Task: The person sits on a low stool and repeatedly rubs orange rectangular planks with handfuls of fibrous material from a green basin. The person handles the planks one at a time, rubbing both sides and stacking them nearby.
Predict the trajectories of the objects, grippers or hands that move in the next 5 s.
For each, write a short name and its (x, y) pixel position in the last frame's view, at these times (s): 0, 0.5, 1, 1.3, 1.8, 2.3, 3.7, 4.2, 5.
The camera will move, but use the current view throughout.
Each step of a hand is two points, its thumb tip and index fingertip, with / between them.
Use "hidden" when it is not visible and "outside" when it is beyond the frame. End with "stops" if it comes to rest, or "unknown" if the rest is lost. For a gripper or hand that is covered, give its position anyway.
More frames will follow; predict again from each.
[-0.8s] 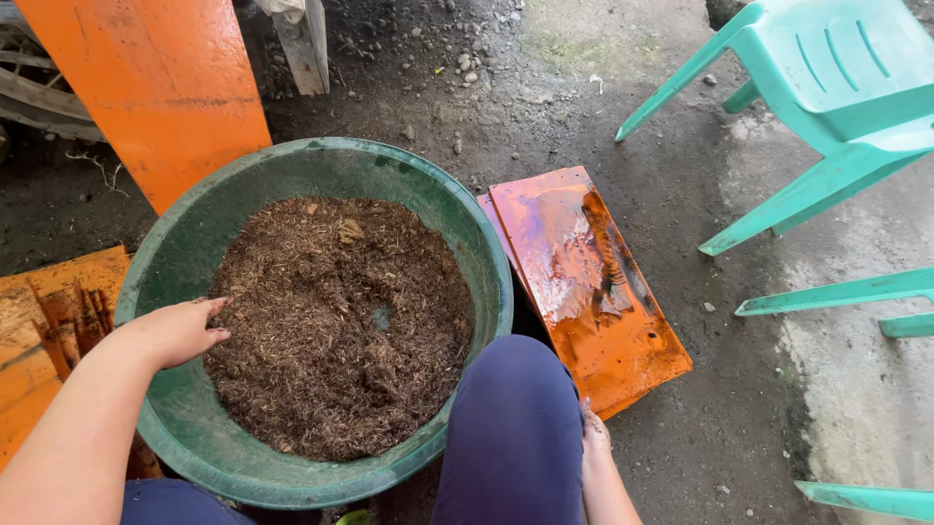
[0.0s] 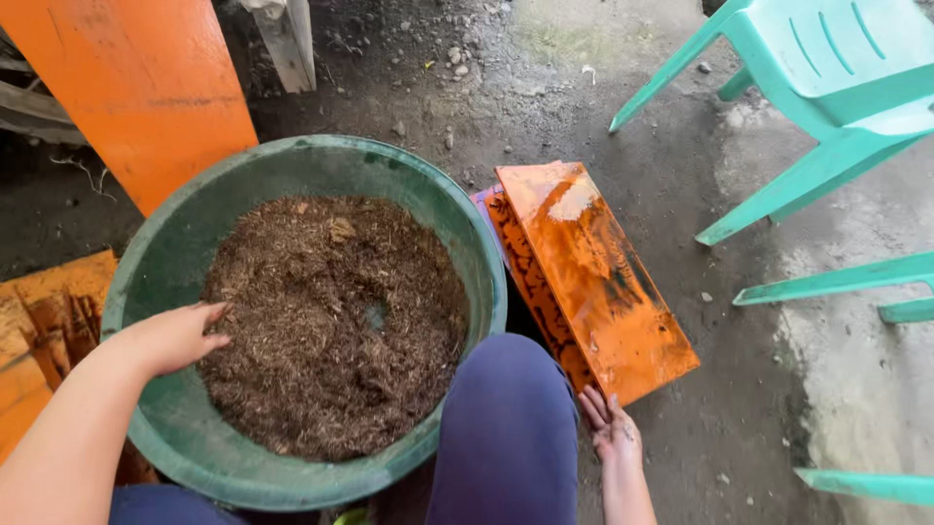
orange rectangular plank: (595, 281) (598, 297) (587, 307) (589, 309) (584, 315) (604, 298) (102, 181) (149, 279) (208, 269)
left hand: (229, 340)/(230, 301) (532, 286)/(524, 266) (523, 227)/(513, 195) (526, 209)/(521, 177) (512, 212)/(506, 190) (491, 185)/(485, 192) outside outside (88, 279)/(67, 262)
right hand: (612, 391)/(594, 385) (562, 404)/(541, 403) (545, 445)/(526, 458) (653, 447)/(641, 461) (675, 435)/(666, 428) (739, 435)/(722, 420) (424, 167)/(398, 172) (383, 274)/(390, 285) (372, 410)/(345, 384)

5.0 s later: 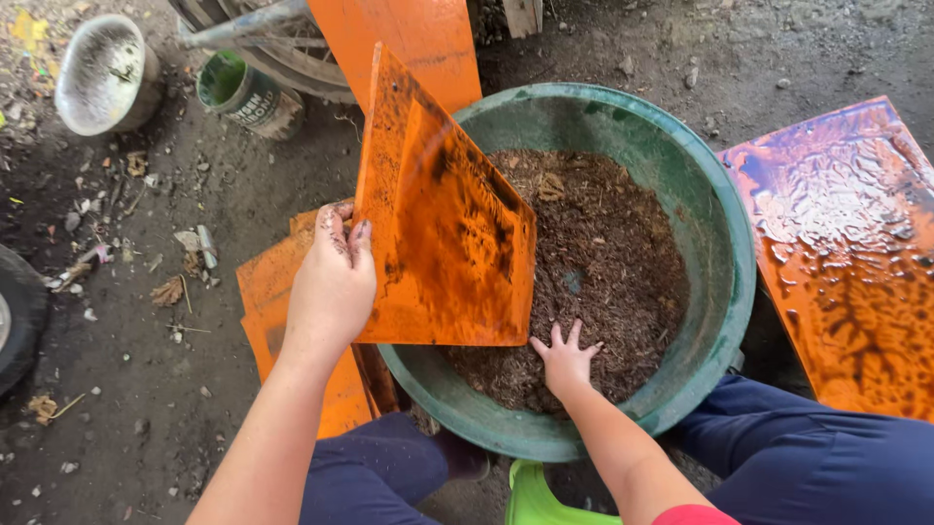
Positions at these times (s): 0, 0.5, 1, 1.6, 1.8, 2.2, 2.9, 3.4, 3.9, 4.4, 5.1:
orange rectangular plank: (438, 226) (446, 220) (444, 226) (412, 257) (421, 256) (423, 243) (402, 259) (420, 242) (432, 238) (439, 232) (443, 237)
handful of brown fibrous material: hidden (557, 287) (449, 254) (457, 147) (538, 245) (481, 249) (539, 263) (485, 268) (429, 276) (369, 185) (425, 222)
left hand: (360, 233)/(348, 216) (353, 195)/(322, 158) (347, 207)/(349, 182) (356, 255)/(337, 216) (357, 258)/(340, 222) (358, 239)/(337, 200) (313, 283)/(298, 244) (337, 233)/(347, 204) (315, 230)/(358, 207) (350, 226)/(374, 212) (389, 226)/(401, 206)
right hand: (555, 367)/(533, 335) (538, 294)/(559, 262) (421, 280)/(435, 253) (448, 167)/(451, 152) (523, 244)/(530, 237) (467, 260)/(465, 245) (531, 253)/(537, 249) (473, 280)/(481, 261) (418, 315)/(415, 274) (369, 204)/(364, 172) (421, 228)/(416, 203)

